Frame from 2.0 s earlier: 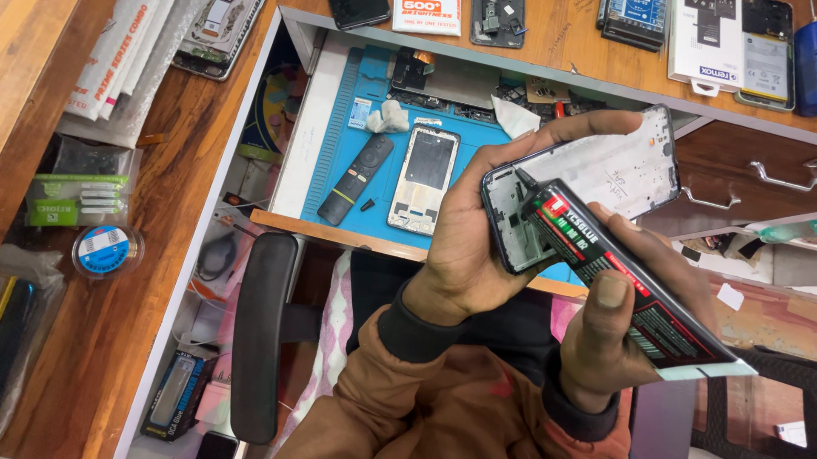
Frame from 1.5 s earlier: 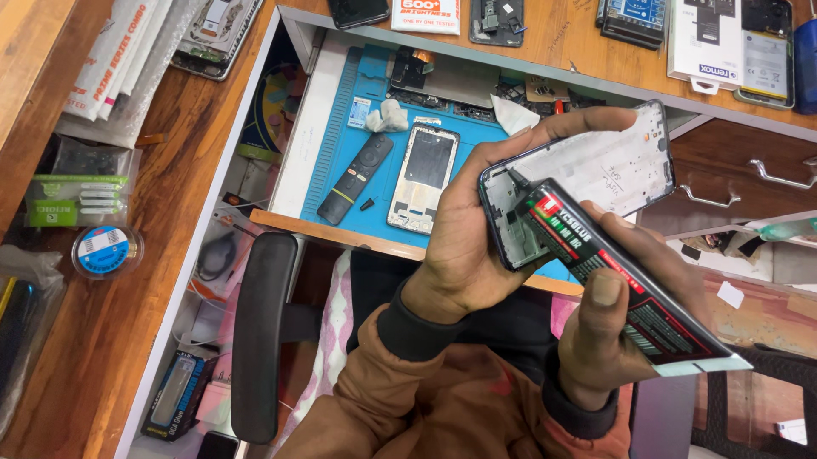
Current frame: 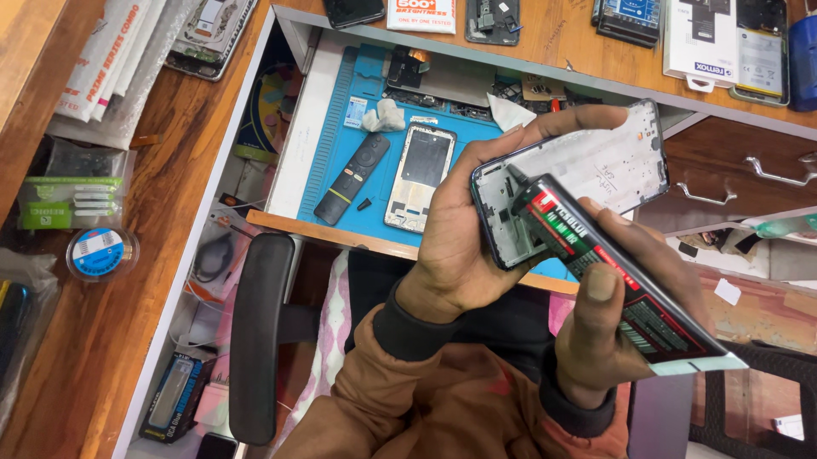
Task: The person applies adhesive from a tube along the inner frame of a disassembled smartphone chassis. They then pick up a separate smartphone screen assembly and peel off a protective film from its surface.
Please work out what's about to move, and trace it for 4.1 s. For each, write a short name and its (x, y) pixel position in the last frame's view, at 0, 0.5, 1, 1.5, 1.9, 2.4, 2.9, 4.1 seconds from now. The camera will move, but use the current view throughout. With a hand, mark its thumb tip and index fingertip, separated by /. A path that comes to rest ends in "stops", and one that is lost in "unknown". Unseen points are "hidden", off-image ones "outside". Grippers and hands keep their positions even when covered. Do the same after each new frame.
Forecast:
black and red adhesive tube: (611, 274) (628, 267) (625, 274) (641, 269) (639, 270) (635, 270) (648, 261) (650, 264)
right hand: (607, 262)/(626, 230) (625, 256)/(644, 228) (620, 257)/(642, 229) (636, 257)/(654, 228) (632, 257)/(649, 228) (633, 259)/(652, 230) (645, 255)/(667, 226) (646, 254)/(669, 226)

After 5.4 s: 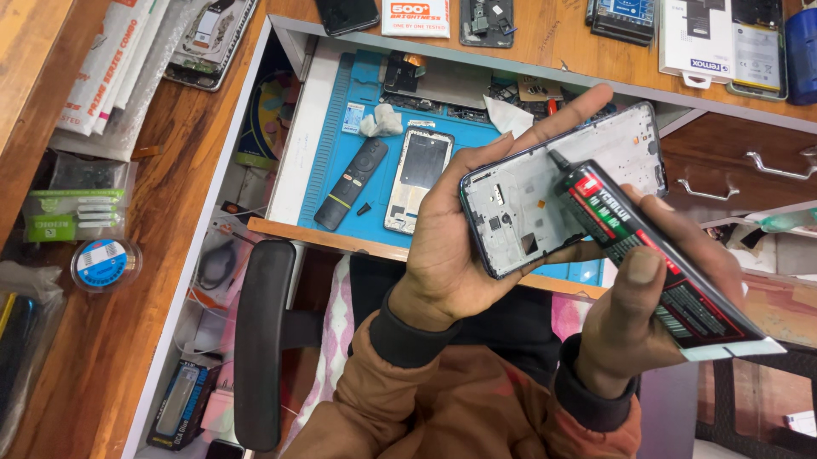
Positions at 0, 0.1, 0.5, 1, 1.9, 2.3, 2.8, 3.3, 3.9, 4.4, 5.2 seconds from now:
black and red adhesive tube: (650, 258) (653, 257) (648, 259) (655, 256) (654, 261) (665, 254) (662, 254) (665, 252) (664, 253) (672, 246) (670, 249)
right hand: (648, 252)/(680, 223) (653, 253)/(683, 224) (651, 254)/(679, 226) (661, 251)/(678, 221) (660, 257)/(686, 228) (668, 252)/(684, 219) (665, 250)/(690, 225) (667, 245)/(690, 216) (665, 248)/(686, 217) (673, 248)/(691, 212) (681, 242)/(698, 210)

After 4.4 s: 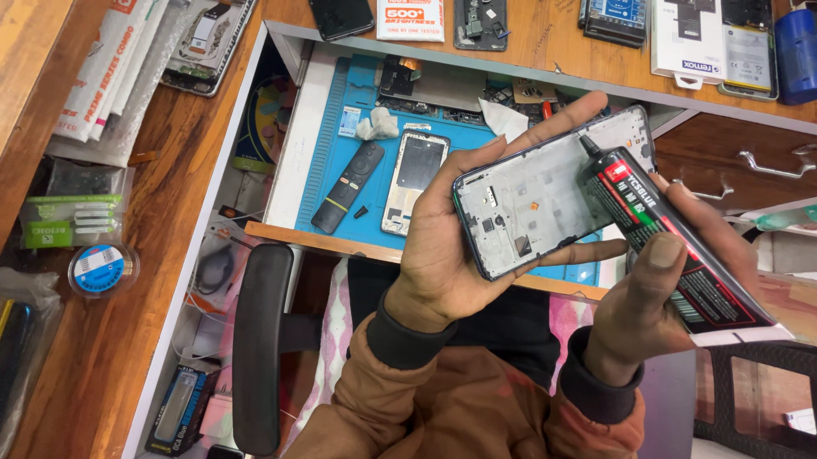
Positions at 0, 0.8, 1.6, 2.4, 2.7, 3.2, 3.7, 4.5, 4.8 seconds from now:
grey smartphone chassis with dark rim: (555, 191) (557, 192) (556, 193) (528, 195) (543, 209) (504, 187) (511, 210) (511, 219) (511, 219)
black and red adhesive tube: (666, 244) (665, 247) (678, 242) outside outside (793, 253) (699, 295) (686, 292) (681, 294)
left hand: (488, 134)/(591, 107) (491, 139)/(590, 112) (492, 140)/(588, 112) (446, 156)/(564, 90) (445, 161)/(583, 118) (459, 94)/(604, 60) (489, 145)/(624, 109) (499, 142)/(632, 122) (498, 156)/(633, 122)
right hand: (667, 246)/(685, 210) (675, 240)/(692, 208) (682, 244)/(696, 210) outside (813, 306)/(791, 246) (767, 344)/(781, 283) (719, 319)/(741, 261) (703, 319)/(724, 260) (698, 317)/(716, 258)

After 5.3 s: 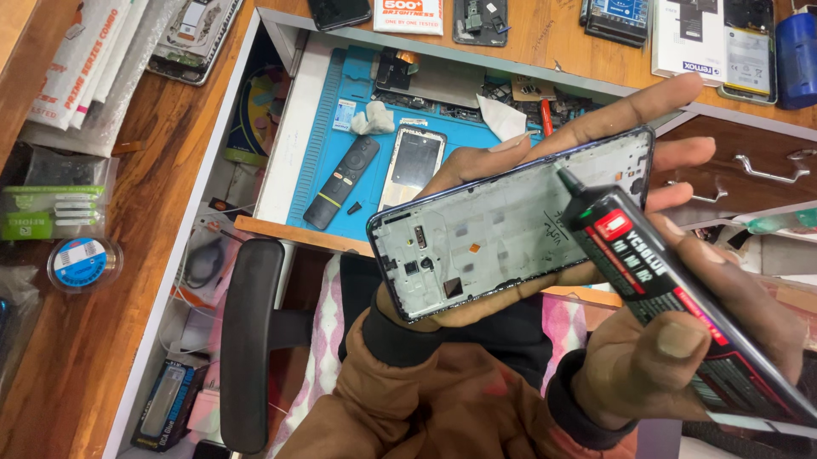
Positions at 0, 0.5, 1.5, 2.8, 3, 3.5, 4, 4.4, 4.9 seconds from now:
grey smartphone chassis with dark rim: (513, 222) (514, 226) (507, 224) (508, 227) (507, 226) (508, 226) (509, 224) (439, 198) (388, 219)
black and red adhesive tube: (683, 303) (680, 304) (698, 303) (685, 302) (691, 300) (676, 305) (682, 288) (659, 216) (601, 187)
left hand: (504, 155)/(639, 125) (508, 158)/(641, 129) (501, 158)/(635, 124) (499, 164)/(626, 128) (496, 159)/(633, 123) (500, 163)/(633, 127) (515, 151)/(624, 126) (455, 126)/(523, 106) (381, 157)/(437, 114)
right hand: (690, 323)/(706, 266) (689, 323)/(709, 265) (700, 324)/(722, 265) (704, 315)/(733, 257) (704, 322)/(737, 263) (699, 325)/(731, 264) (704, 316)/(727, 254) (718, 226)/(670, 184) (661, 194)/(609, 163)

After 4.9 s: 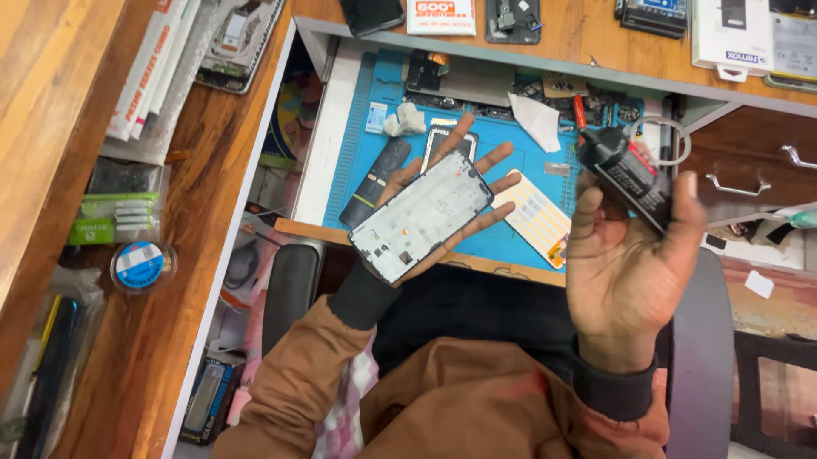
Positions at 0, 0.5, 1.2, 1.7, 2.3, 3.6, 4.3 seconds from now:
grey smartphone chassis with dark rim: (421, 217) (429, 228) (436, 232) stops
black and red adhesive tube: (634, 182) (550, 250) (525, 254) stops
left hand: (417, 155)/(468, 114) (424, 165)/(491, 131) (453, 170)/(503, 139) (456, 173)/(501, 143) (455, 174)/(499, 147) (446, 174)/(502, 146) (447, 173)/(500, 149)
right hand: (697, 189)/(643, 159) (530, 240)/(545, 222) (506, 244)/(523, 220) (506, 244)/(523, 221) (508, 238)/(526, 216) (508, 240)/(524, 218) (513, 236)/(530, 218)

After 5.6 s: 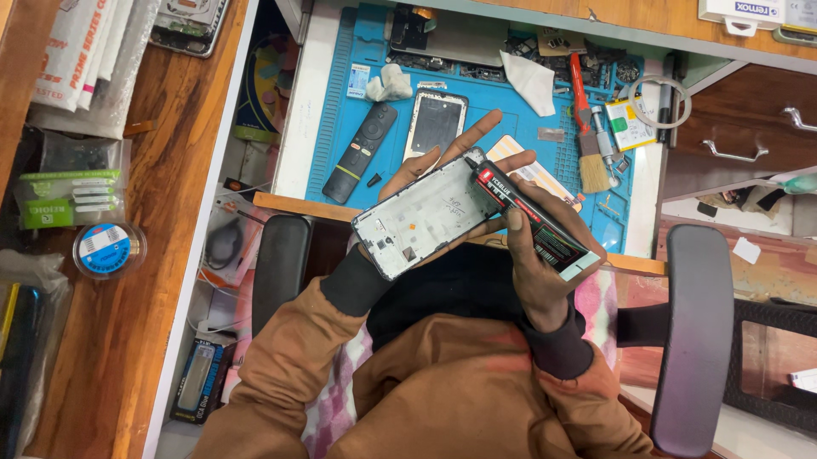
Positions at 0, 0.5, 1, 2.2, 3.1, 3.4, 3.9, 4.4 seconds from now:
black and red adhesive tube: (534, 219) (531, 221) (536, 219) (536, 217) (535, 217) (523, 223) (519, 226) (515, 229)
right hand: (513, 208)/(531, 185) (512, 212)/(529, 188) (516, 207)/(532, 185) (516, 206)/(535, 184) (515, 208)/(532, 186) (505, 214)/(522, 190) (500, 218)/(518, 194) (498, 220)/(513, 196)

